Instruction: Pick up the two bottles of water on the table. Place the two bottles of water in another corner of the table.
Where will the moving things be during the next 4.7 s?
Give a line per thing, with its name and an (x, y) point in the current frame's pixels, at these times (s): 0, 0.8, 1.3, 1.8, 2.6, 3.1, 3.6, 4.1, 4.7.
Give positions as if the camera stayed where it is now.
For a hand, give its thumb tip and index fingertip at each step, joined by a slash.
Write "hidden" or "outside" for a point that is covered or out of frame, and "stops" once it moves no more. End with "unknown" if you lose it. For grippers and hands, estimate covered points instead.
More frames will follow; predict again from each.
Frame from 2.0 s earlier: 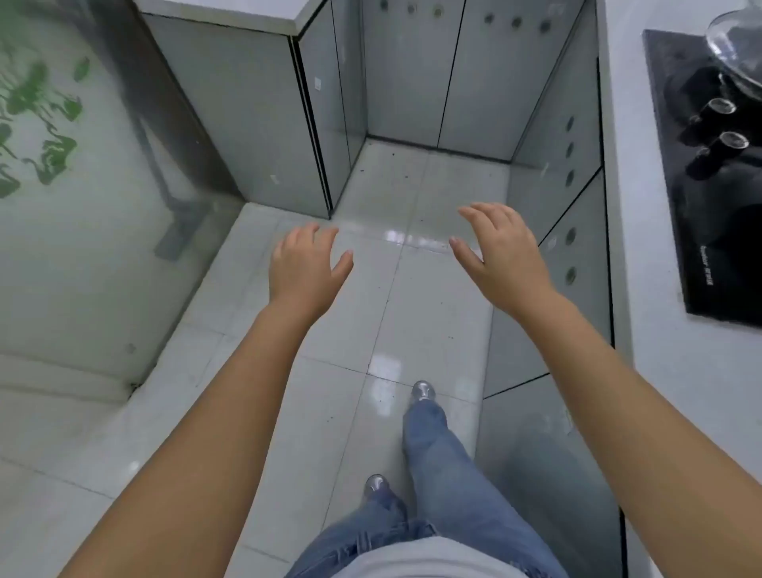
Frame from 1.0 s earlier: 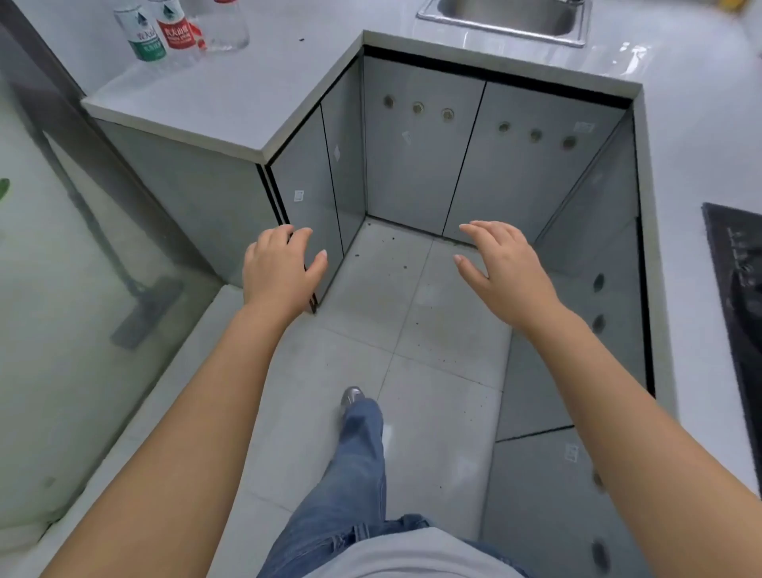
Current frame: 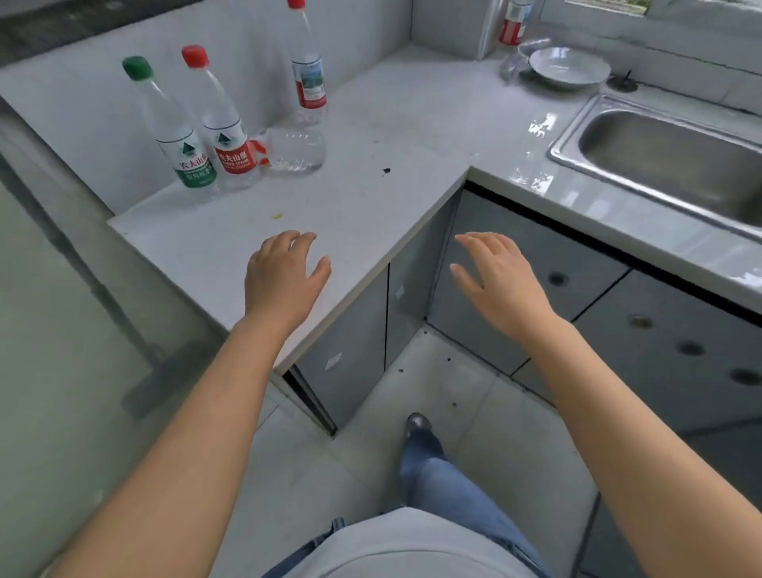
green-capped water bottle with green label: (174, 129) (174, 129) (174, 129) (169, 131) (176, 143) (194, 146) (229, 179) (244, 247) outside
red-capped water bottle with red and white label: (220, 119) (220, 119) (220, 119) (223, 127) (229, 103) (291, 123) (328, 151) (343, 190) (320, 399)
left hand: (322, 256)/(309, 237) (254, 215)/(222, 204) (210, 183)/(164, 166) (200, 149)/(163, 148) (209, 156)/(172, 156) (234, 159)/(198, 168) (276, 194)/(237, 205) (295, 261)/(267, 284) outside
right hand: (456, 263)/(460, 234) (353, 157)/(343, 133) (278, 141)/(273, 114) (226, 141)/(231, 112) (224, 118)/(236, 89) (295, 140)/(302, 107) (345, 173)/(344, 138) (369, 219)/(363, 180) (378, 433)/(329, 383)

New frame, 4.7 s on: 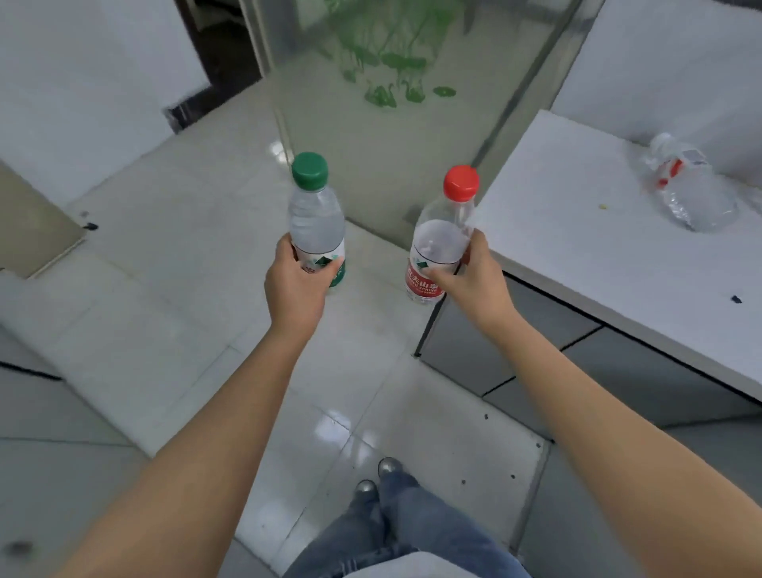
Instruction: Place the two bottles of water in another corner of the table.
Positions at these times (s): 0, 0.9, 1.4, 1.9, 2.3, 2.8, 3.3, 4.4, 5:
green-capped water bottle with green label: (317, 222) (31, 451) outside outside outside outside outside outside outside
red-capped water bottle with red and white label: (439, 238) (203, 311) (127, 304) outside outside outside outside outside outside
left hand: (340, 256)/(309, 243) (106, 438)/(51, 464) (29, 428)/outside outside outside outside outside outside outside
right hand: (424, 266)/(452, 232) (218, 346)/(209, 296) (145, 332)/(135, 288) outside outside outside outside outside outside

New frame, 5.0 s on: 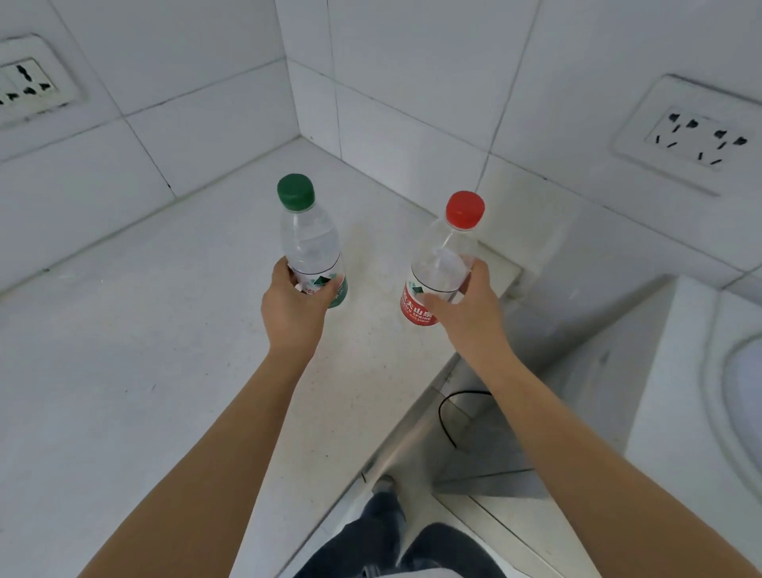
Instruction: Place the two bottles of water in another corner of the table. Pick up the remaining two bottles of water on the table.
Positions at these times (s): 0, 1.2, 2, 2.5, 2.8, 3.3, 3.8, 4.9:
green-capped water bottle with green label: (312, 242) (436, 193) (450, 181) (450, 187) (450, 187) (450, 187) (450, 187) hidden
red-capped water bottle with red and white label: (438, 261) (511, 222) (512, 214) (512, 213) (512, 213) (512, 213) (512, 213) hidden
left hand: (338, 275)/(302, 258) (446, 227)/(420, 209) (459, 219)/(431, 192) (410, 247)/(398, 220) (393, 268)/(380, 236) (300, 399)/(277, 360) outside unknown
right hand: (416, 292)/(451, 258) (489, 241)/(522, 222) (492, 237)/(521, 215) (507, 270)/(514, 258) (495, 273)/(487, 238) (425, 361)/(397, 319) outside unknown

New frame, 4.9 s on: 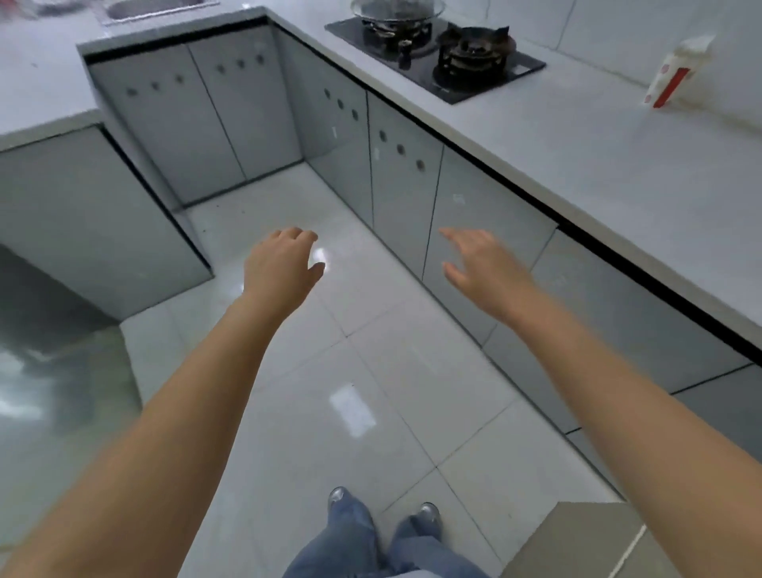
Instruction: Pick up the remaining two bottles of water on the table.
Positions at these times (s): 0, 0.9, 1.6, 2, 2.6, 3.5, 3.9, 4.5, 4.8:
left hand: (320, 260)/(312, 235) (194, 267)/(170, 250) (153, 158)/(141, 146) (149, 116)/(139, 108) (144, 63)/(132, 57) (92, 32)/(81, 29) (66, 18)/(49, 16) (15, 31)/outside outside
right hand: (445, 259)/(443, 225) (311, 231)/(302, 205) (227, 138)/(222, 122) (218, 93)/(215, 81) (199, 46)/(194, 38) (137, 12)/(132, 6) outside (45, 5)/(29, 2) (6, 12)/outside

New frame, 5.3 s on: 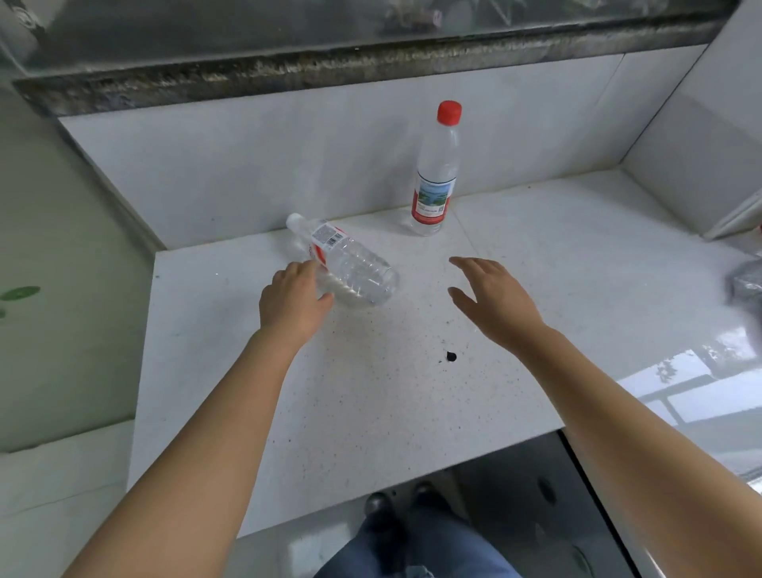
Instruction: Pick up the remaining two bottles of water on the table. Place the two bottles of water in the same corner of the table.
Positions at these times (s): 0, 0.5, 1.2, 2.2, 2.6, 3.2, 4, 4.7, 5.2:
clear white-capped water bottle: (346, 260) (345, 259) (337, 264) (231, 332) outside outside hidden hidden hidden
red-capped water bottle with blue landscape label: (436, 173) (436, 173) (434, 172) (347, 219) (139, 363) outside outside hidden hidden
left hand: (328, 289)/(314, 268) (350, 242)/(315, 242) (355, 242)/(299, 247) (255, 321)/(188, 319) (32, 559)/outside unknown
right hand: (451, 286)/(453, 253) (439, 227)/(454, 199) (426, 189)/(447, 171) (347, 244)/(362, 217) (138, 403)/(161, 354) outside outside unknown

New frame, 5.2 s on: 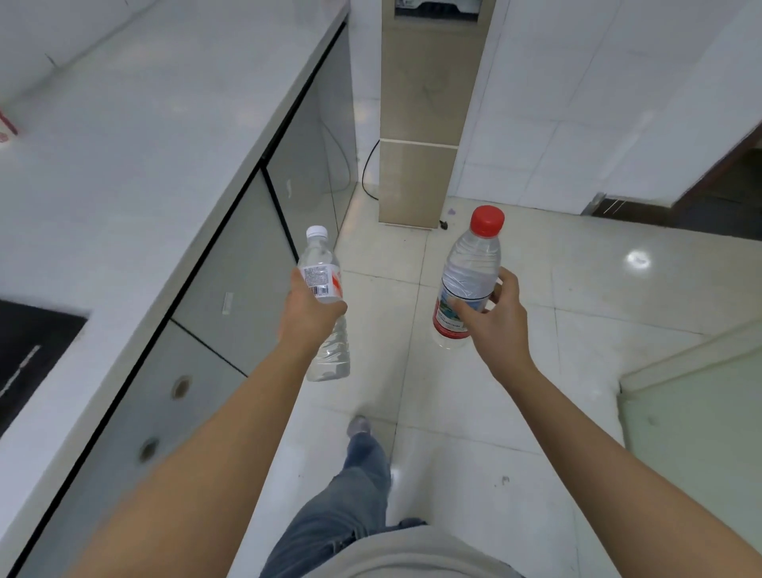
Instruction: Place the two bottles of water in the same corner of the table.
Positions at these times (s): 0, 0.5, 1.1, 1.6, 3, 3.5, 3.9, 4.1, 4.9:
clear white-capped water bottle: (323, 304) (325, 174) (347, 82) (324, 19) outside outside outside outside outside
red-capped water bottle with blue landscape label: (467, 279) (433, 147) (421, 49) (383, 12) outside outside outside outside outside
left hand: (341, 306)/(317, 275) (341, 175)/(320, 152) (360, 83)/(341, 67) (336, 16)/(320, 13) outside outside outside outside outside
right hand: (452, 297)/(486, 265) (418, 161)/(449, 141) (412, 59)/(429, 44) (375, 22)/(388, 7) outside outside outside outside outside

